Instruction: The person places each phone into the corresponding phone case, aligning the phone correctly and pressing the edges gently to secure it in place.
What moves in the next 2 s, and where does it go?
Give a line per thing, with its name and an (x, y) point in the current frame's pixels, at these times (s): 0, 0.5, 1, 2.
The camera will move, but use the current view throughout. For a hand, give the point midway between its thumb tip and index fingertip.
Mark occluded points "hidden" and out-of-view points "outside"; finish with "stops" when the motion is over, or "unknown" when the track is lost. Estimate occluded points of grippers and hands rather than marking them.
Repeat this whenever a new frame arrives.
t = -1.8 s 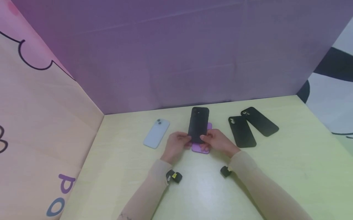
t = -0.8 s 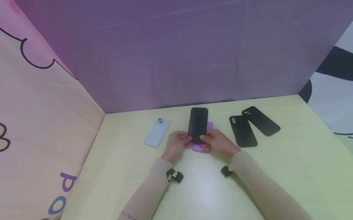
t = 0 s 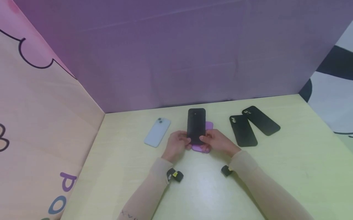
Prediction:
phone in black case: (196, 126) (196, 127) (195, 127) (201, 133)
right hand: (202, 140) (202, 140) (202, 141) (205, 129)

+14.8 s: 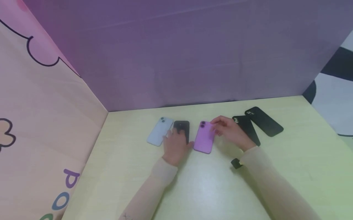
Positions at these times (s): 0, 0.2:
right hand: (214, 124) (223, 118)

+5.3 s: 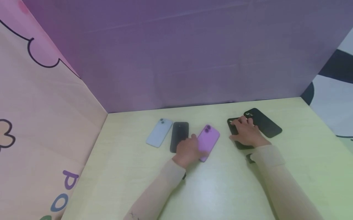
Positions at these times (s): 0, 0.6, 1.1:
purple phone: (206, 143) (200, 144) (192, 136)
left hand: (202, 148) (200, 147) (196, 137)

